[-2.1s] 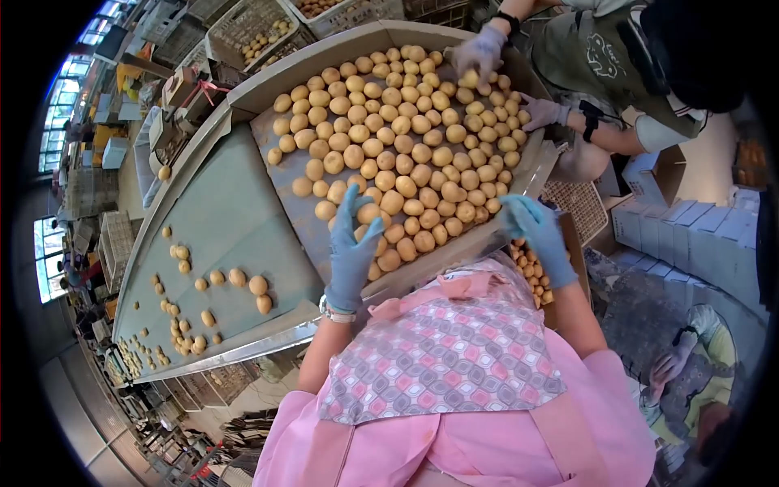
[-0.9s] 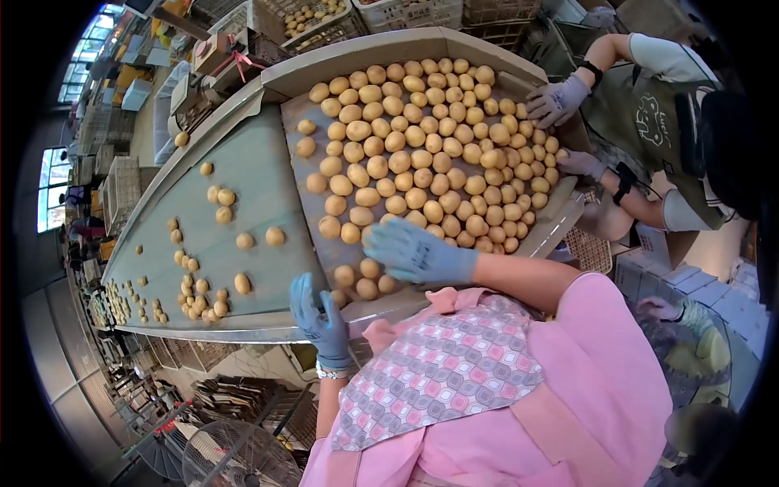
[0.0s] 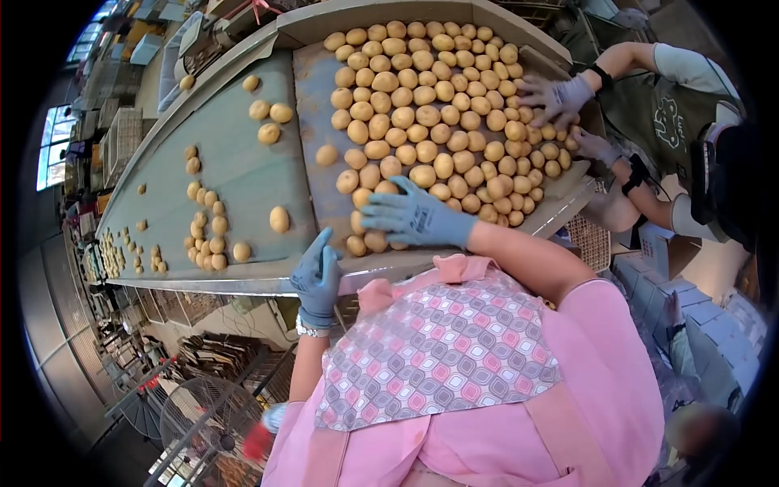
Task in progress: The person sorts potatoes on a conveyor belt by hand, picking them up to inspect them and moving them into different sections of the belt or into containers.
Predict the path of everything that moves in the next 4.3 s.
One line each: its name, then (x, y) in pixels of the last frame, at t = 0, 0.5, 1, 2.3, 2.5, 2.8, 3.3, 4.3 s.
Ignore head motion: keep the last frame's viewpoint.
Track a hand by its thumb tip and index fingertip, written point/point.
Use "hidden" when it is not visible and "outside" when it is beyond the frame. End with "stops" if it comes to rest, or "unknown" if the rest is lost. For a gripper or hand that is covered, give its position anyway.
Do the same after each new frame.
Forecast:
yellow potato: hidden hidden hidden (355, 74) (339, 109) (311, 191) (315, 231) hidden
left hand: (327, 250)/(326, 233) (282, 265)/(277, 245) (261, 273)/(257, 254) (222, 281)/(216, 262) (220, 279)/(212, 261) (218, 282)/(210, 263) (202, 296)/(198, 276) (190, 307)/(185, 288)
right hand: (387, 238)/(365, 222) (423, 185)/(425, 149) (439, 70)/(437, 55) (354, 76)/(354, 42) (339, 102)/(329, 108) (325, 158)/(296, 177) (296, 238)/(291, 220) (224, 243)/(200, 208)

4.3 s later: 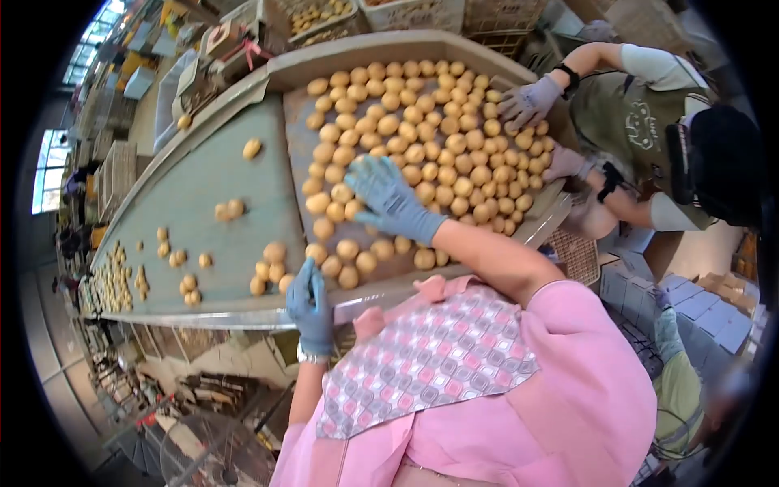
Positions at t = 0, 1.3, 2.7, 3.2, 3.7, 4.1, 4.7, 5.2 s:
yellow potato: hidden (401, 207) (368, 237) hidden hidden hidden hidden hidden
yellow potato: hidden hidden (258, 260) (219, 277) hidden hidden hidden hidden
left hand: (317, 278)/(312, 262) (283, 284)/(276, 266) (253, 251)/(262, 226) (216, 285)/(217, 249) (220, 320)/(205, 297) (218, 326)/(211, 310) (203, 329)/(198, 316) (185, 340)/(180, 324)
right hand: (357, 223)/(342, 195) (397, 206)/(399, 183) (367, 205)/(351, 216) (320, 265)/(295, 237) (337, 91)/(318, 100) (268, 177)/(264, 166) (228, 154)/(227, 120) (236, 250)/(213, 224)

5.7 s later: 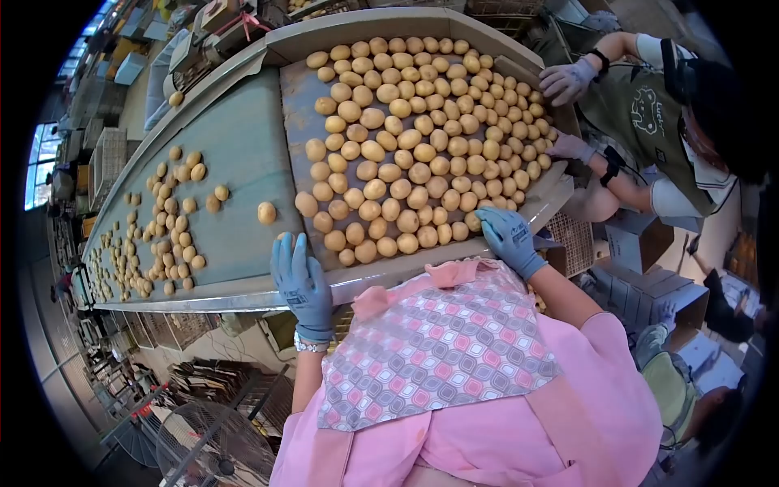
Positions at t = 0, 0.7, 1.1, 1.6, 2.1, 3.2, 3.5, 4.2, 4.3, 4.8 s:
left hand: (307, 261)/(302, 236) (291, 273)/(289, 251) (284, 285)/(280, 265) (266, 307)/(262, 287) (252, 312)/(242, 290) (223, 285)/(212, 250) (142, 273)/(128, 253) (169, 329)/(161, 311) (167, 330)/(158, 312) (166, 335)/(156, 318)
right hand: (486, 227)/(482, 216) (471, 212)/(468, 198) (430, 120)/(430, 112) (387, 148)/(381, 130) (310, 276)/(276, 247) (409, 268)/(404, 244) (410, 269)/(403, 248) (267, 217)/(258, 214) (240, 274)/(233, 272) (219, 309)/(214, 304)

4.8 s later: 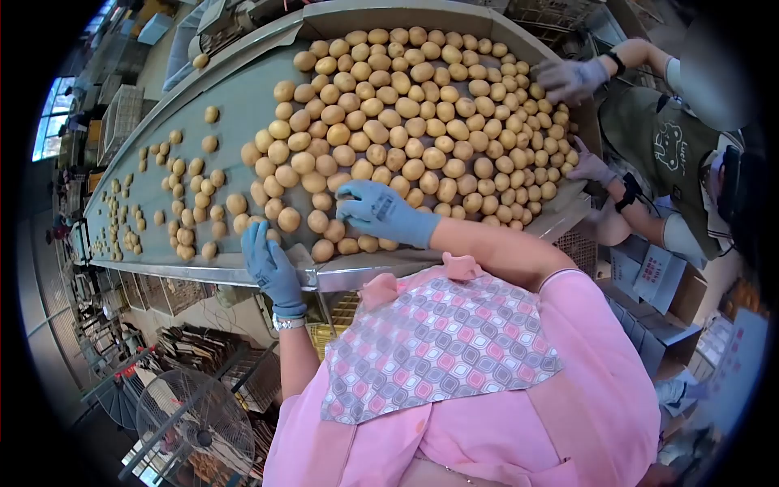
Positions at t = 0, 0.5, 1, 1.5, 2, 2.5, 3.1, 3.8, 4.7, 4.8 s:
yellow potato: hidden hidden hidden hidden hidden hidden (394, 166) (190, 287) hidden hidden
left hand: (272, 242)/(265, 224) (273, 241)/(264, 219) (250, 247)/(237, 226) (225, 223)/(210, 199) (290, 152)/(288, 118) (254, 220)/(244, 194) (267, 245)/(253, 214) (188, 289)/(186, 274) (286, 252)/(276, 235) (284, 239)/(282, 221)
right hand: (345, 219)/(341, 215) (432, 22)/(422, 21) (380, 170)/(365, 138) (379, 235)/(355, 212) (397, 238)/(383, 219) (383, 168)/(376, 148) (398, 171)/(388, 154) (351, 248)/(335, 206) (297, 228)/(300, 217) (297, 226)/(293, 216)

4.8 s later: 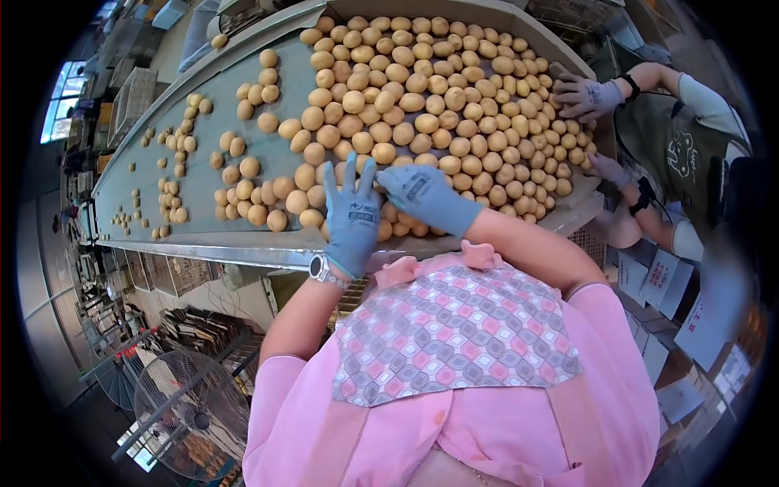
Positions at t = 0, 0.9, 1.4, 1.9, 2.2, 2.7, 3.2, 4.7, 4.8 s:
brownish potato: (380, 181) (323, 177) (211, 272) hidden hidden hidden hidden hidden hidden
left hand: (374, 202)/(372, 185) (301, 182)/(335, 164) (202, 281)/(208, 253) (222, 295)/(223, 290) (303, 215)/(301, 173) (343, 142)/(340, 101) (197, 164)/(179, 144) (327, 82)/(318, 53) (313, 84)/(310, 66)
right hand: (389, 190)/(385, 181) (410, 147)/(414, 134) (421, 197)/(412, 165) (429, 197)/(424, 162) (419, 176)/(417, 168) (392, 141)/(393, 95) (450, 200)/(448, 168) (381, 202)/(365, 177) (391, 202)/(376, 176)

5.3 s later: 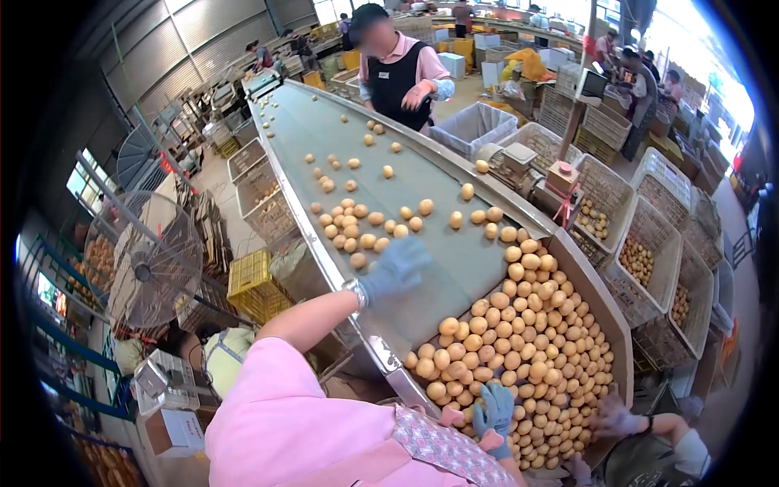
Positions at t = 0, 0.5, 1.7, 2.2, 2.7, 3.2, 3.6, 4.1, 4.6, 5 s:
left hand: (416, 278)/(427, 261) (409, 282)/(417, 267) (415, 263)/(428, 255) (414, 312)/(428, 308) (403, 298)/(412, 282) (332, 260)/(329, 247) (412, 285)/(421, 260) (440, 384)/(466, 372) (353, 229)/(341, 211) (457, 300)/(467, 287)
right hand: (474, 405)/(480, 391) (478, 400)/(481, 385) (490, 412)/(504, 394) (490, 411)/(505, 393) (491, 409)/(506, 390) (490, 410)/(505, 391) (491, 413)/(507, 396) (475, 398)/(486, 378) (527, 346)/(532, 334) (517, 312)/(520, 307)

